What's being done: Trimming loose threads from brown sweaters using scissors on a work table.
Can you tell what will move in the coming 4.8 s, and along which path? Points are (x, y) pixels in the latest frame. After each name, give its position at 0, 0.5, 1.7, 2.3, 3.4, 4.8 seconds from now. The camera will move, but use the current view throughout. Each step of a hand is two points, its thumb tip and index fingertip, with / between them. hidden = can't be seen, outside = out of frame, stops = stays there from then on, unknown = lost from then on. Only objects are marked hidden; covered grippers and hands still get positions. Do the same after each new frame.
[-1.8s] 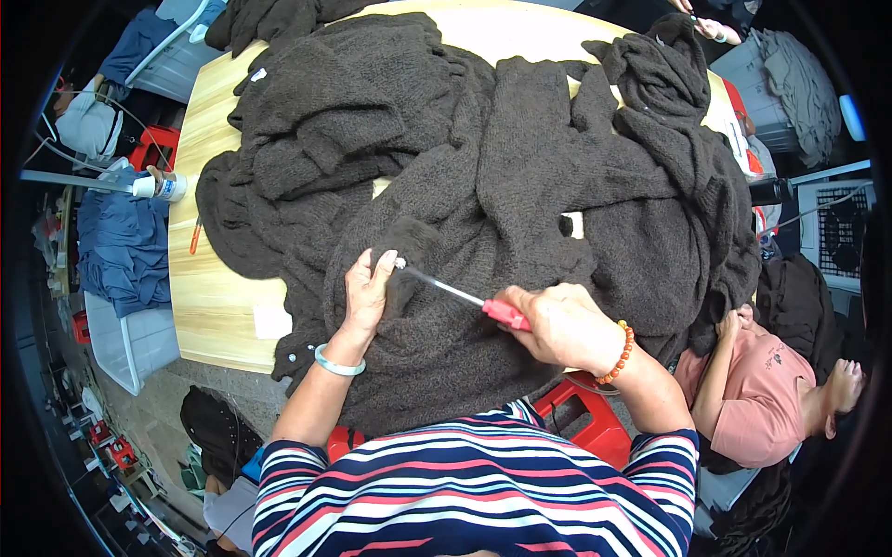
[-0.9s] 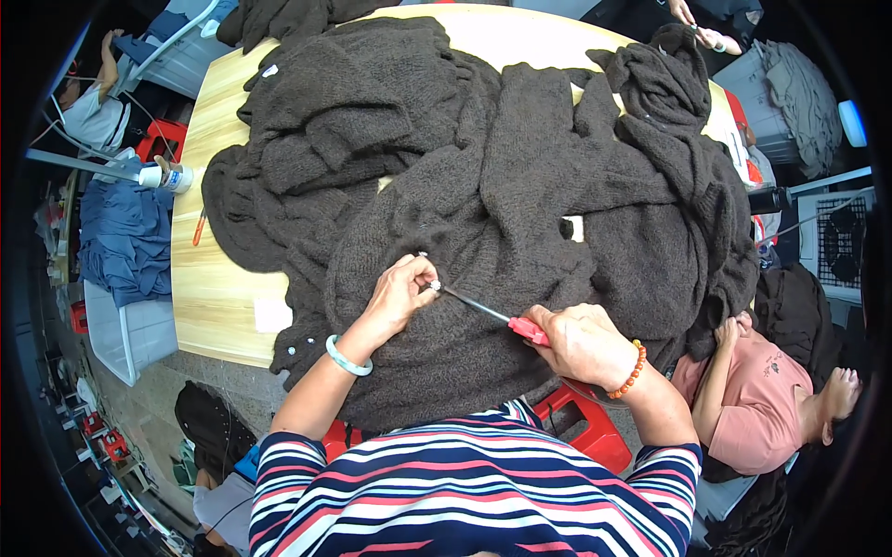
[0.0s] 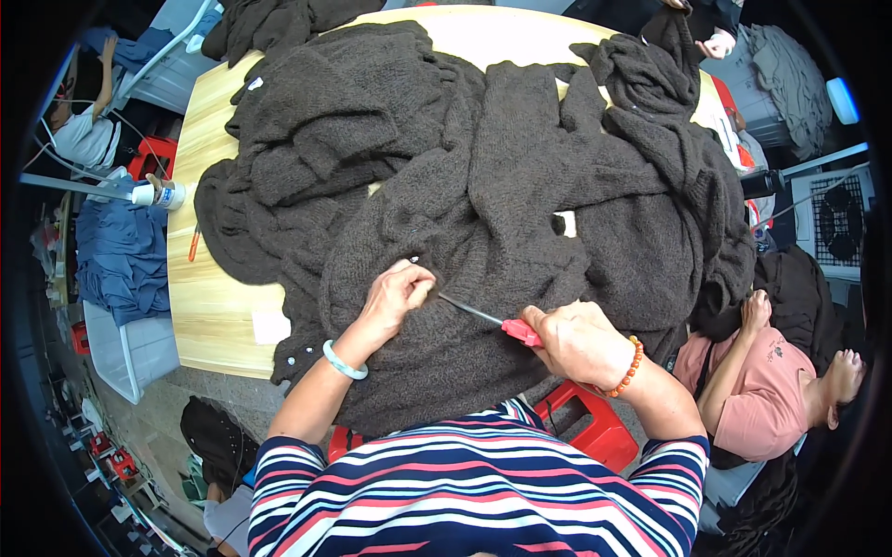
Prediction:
red-handled metal trimming tool: (502, 324) (486, 313) (498, 165) (580, 299) (599, 339) (578, 317)
brown knit sweater with silver buttons: (460, 265) (459, 261) (460, 247) (466, 261) (491, 261) (494, 241)
left hand: (427, 283)/(426, 280) (410, 259)/(409, 257) (467, 340)/(480, 307) (431, 310)/(428, 275) (510, 299)/(511, 300) (509, 242)/(502, 247)
right hand: (538, 343)/(535, 319) (523, 323)/(524, 307) (504, 204)/(520, 182) (578, 337)/(586, 313) (603, 368)/(611, 349) (587, 344)/(596, 332)

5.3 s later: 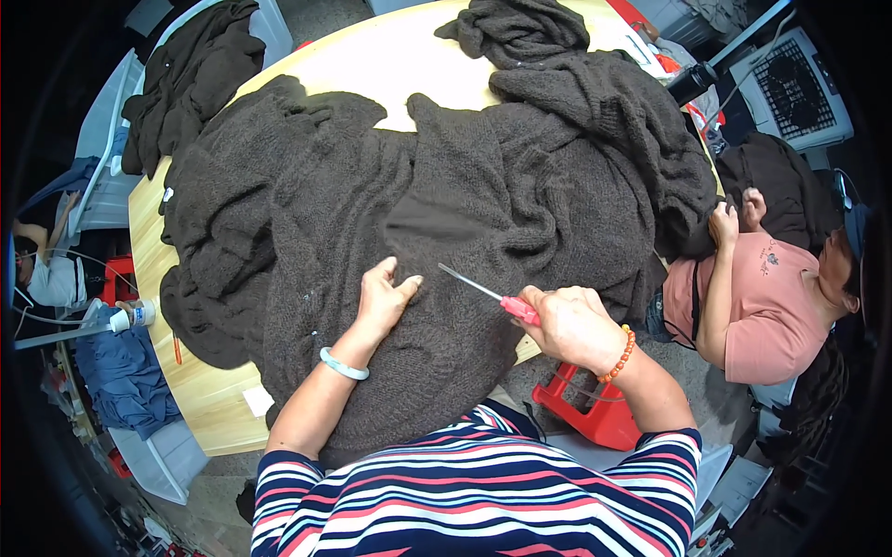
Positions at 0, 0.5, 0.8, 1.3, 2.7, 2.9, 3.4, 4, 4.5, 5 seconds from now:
red-handled metal trimming tool: (500, 299) (522, 274) (501, 280) (509, 307) (523, 299) (523, 290) (508, 286) (496, 280) (524, 296) (517, 338)
left hand: (418, 274)/(413, 261) (391, 209)/(373, 191) (406, 230)/(398, 208) (394, 257)/(376, 247) (434, 233)/(417, 241) (426, 236)/(416, 238) (420, 238)/(423, 241) (422, 239)/(429, 242) (432, 295)/(392, 258) (433, 293)/(431, 289)
right hand: (522, 323)/(532, 308) (532, 300)/(541, 285) (519, 304)/(530, 290) (530, 329)/(534, 314) (539, 319)/(544, 307) (537, 311)/(544, 299) (529, 308)/(540, 293) (519, 301)/(532, 289) (543, 318)/(551, 305) (540, 352)/(544, 335)

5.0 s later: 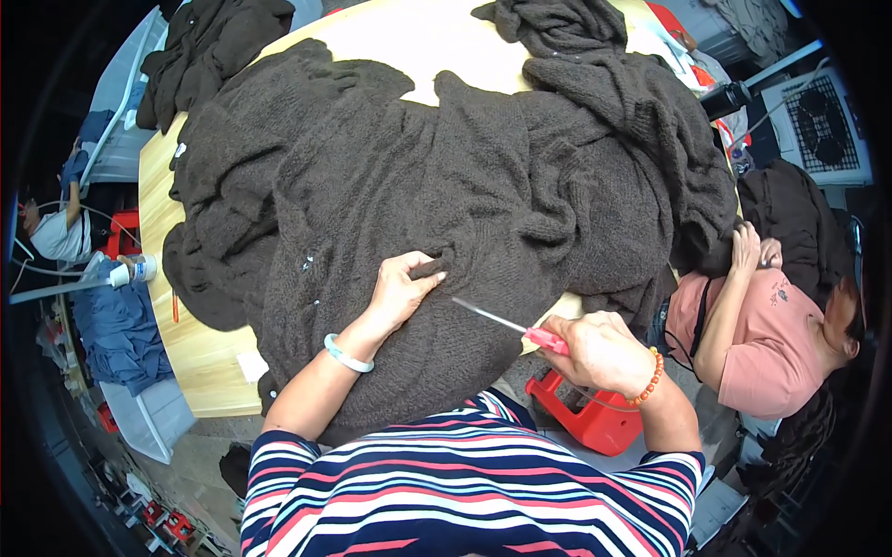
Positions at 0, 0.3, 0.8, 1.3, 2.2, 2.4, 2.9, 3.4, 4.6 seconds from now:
red-handled metal trimming tool: (524, 330) (524, 331) (527, 304) (521, 308) (450, 376) (552, 317) (718, 186) (553, 220) (487, 341)
brown knit sweater with silver buttons: (411, 251) (412, 247) (406, 242) (409, 247) (431, 208) (493, 249) (390, 147) (410, 146) (408, 199)
brown knit sweater: (630, 167) (630, 167) (630, 167) (630, 167) (630, 167) (630, 167) (658, 145) (641, 185) (641, 185)
left hand: (443, 274)/(441, 269) (449, 309)/(445, 302) (435, 249)/(422, 228) (442, 265)/(461, 268) (372, 326)/(361, 314) (527, 471)/(544, 465) (588, 281)/(592, 239) (387, 252)/(383, 234) (375, 297)/(371, 287)
right hand: (546, 347)/(551, 331) (548, 351)/(552, 334) (546, 329)/(553, 313) (546, 328)/(556, 314) (480, 384)/(473, 361) (488, 330)/(493, 289) (702, 195)/(710, 180) (560, 253)/(563, 226) (514, 368)/(511, 337)

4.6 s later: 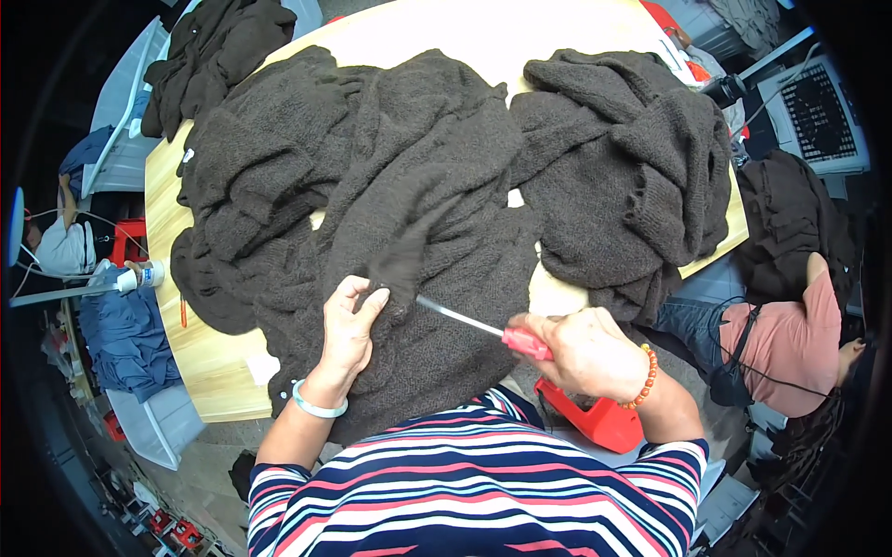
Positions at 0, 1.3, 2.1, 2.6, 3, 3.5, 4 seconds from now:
red-handled metal trimming tool: (499, 333) (481, 304) (520, 274) (502, 287) (492, 286) (492, 286) (479, 330)
left hand: (387, 294)/(382, 284) (411, 247)/(411, 240) (449, 238)/(440, 232) (435, 240)/(431, 242) (430, 237)/(432, 236) (428, 234)/(428, 232) (392, 290)/(392, 277)
right hand: (527, 358)/(523, 328) (508, 322)/(509, 300) (536, 300)/(543, 287) (521, 314)/(529, 300) (515, 308)/(525, 291) (513, 309)/(521, 293) (507, 348)/(511, 330)

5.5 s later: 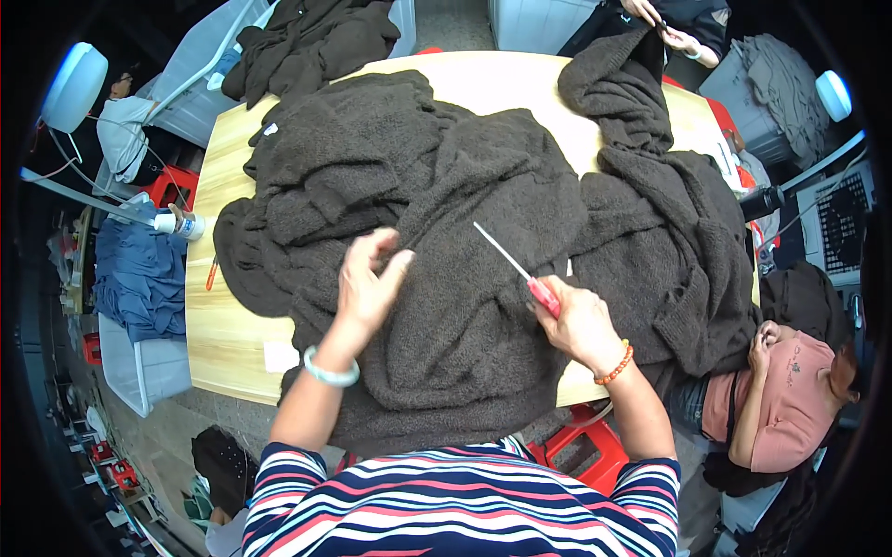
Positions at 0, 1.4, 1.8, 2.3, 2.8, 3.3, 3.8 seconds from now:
red-handled metal trimming tool: (528, 278) (595, 294) (598, 326) (564, 393) (568, 389) (561, 345) (511, 210)
brown knit sweater with silver buttons: (474, 258) (496, 300) (494, 283) (484, 285) (487, 283) (489, 296) (470, 279)
left hand: (414, 268)/(400, 244) (413, 449)/(436, 435) (496, 348)/(497, 313) (503, 335)/(511, 330) (502, 348)/(508, 337) (454, 411)/(464, 386) (406, 391)/(424, 368)
right hand: (535, 304)/(539, 285) (589, 321)/(596, 305) (593, 351)/(601, 334) (576, 416)/(579, 398) (580, 413)/(586, 402) (560, 373)/(569, 352) (531, 248)/(534, 230)

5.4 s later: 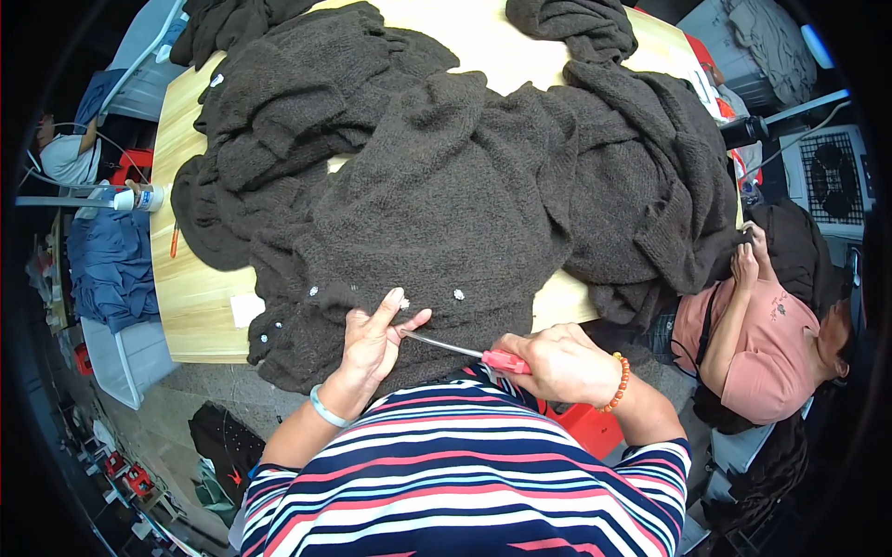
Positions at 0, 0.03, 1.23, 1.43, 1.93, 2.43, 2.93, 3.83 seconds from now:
red-handled metal trimming tool: (481, 355) (482, 350) (409, 331) (422, 335) (480, 339) (511, 357) (541, 348) (548, 332)
brown knit sweater with silver buttons: (439, 209) (439, 209) (419, 217) (416, 219) (423, 211) (439, 207) (448, 207) (432, 210)
left hand: (393, 292)/(396, 285) (392, 292)/(395, 286) (346, 298)/(345, 300) (344, 300)/(341, 303) (349, 294)/(365, 288) (407, 282)/(420, 289) (453, 268)/(465, 275) (451, 271)/(469, 276)
right hand: (510, 367)/(511, 344) (510, 366)/(511, 344) (443, 347)/(444, 323) (455, 352)/(456, 330) (495, 360)/(493, 341) (535, 378)/(534, 356) (557, 368)/(562, 353) (554, 361)/(562, 344)

